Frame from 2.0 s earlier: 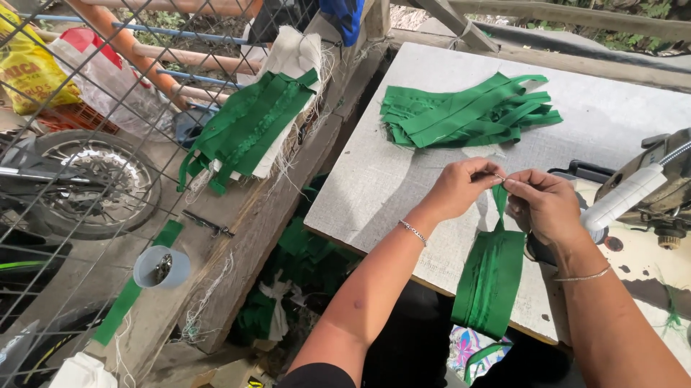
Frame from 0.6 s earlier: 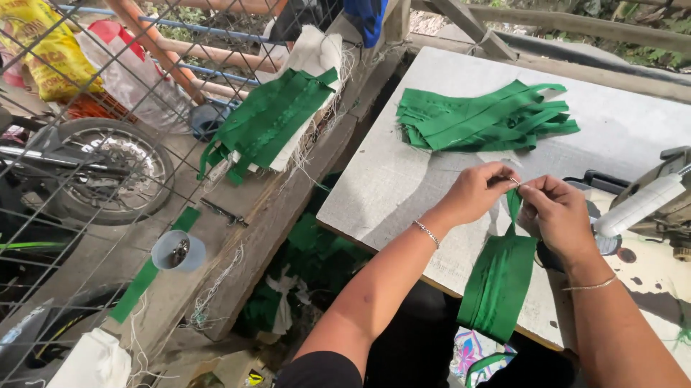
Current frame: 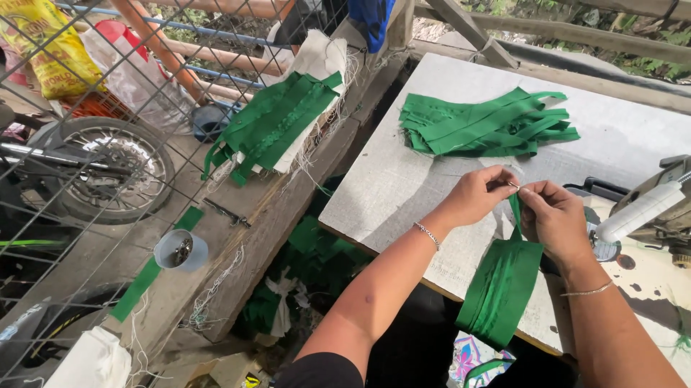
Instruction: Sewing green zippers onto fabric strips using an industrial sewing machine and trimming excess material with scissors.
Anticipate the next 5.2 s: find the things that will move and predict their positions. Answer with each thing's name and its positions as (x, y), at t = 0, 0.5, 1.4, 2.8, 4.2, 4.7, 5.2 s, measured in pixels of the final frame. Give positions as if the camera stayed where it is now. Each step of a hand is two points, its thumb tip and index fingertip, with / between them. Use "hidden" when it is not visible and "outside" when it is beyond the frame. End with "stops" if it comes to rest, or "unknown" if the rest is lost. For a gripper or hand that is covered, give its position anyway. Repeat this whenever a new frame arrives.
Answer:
green fabric strip with zipper: (502, 285) (500, 284) (501, 284) (495, 279) (468, 209) (519, 202) (546, 210)
left hand: (514, 189)/(516, 188) (514, 190)/(515, 188) (515, 190)/(515, 187) (503, 182)/(500, 173) (417, 203)/(405, 192) (463, 241)/(455, 231) (501, 244)/(487, 237)
right hand: (523, 189)/(521, 200) (521, 191)/(522, 200) (522, 190)/(521, 200) (514, 199)/(508, 188) (479, 186)/(468, 166) (480, 240)/(482, 241) (516, 258)/(523, 248)

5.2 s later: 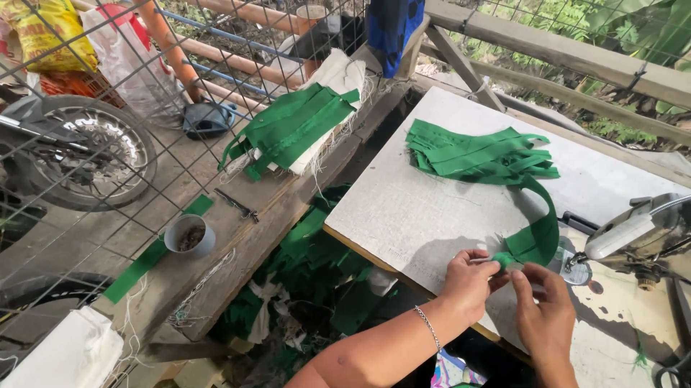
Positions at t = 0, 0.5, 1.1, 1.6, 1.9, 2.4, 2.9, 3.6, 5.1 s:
green fabric strip with zipper: (541, 234) (551, 237) (559, 235) (557, 232) (568, 216) (576, 208) (577, 209) (583, 207) (587, 216)
left hand: (498, 262)/(485, 255) (510, 268)/(500, 258) (516, 273)/(507, 266) (512, 262)/(509, 255) (515, 234)/(512, 224) (525, 234)/(522, 236) (528, 232)/(522, 219) (530, 237)/(532, 228) (528, 236)/(525, 217)
right hand: (514, 274)/(519, 267) (509, 284)/(515, 284) (521, 288)/(522, 286) (524, 281)/(525, 281) (517, 243)/(515, 244) (524, 241)/(529, 243) (525, 240)/(537, 242) (531, 240)/(538, 237) (527, 241)/(526, 251)

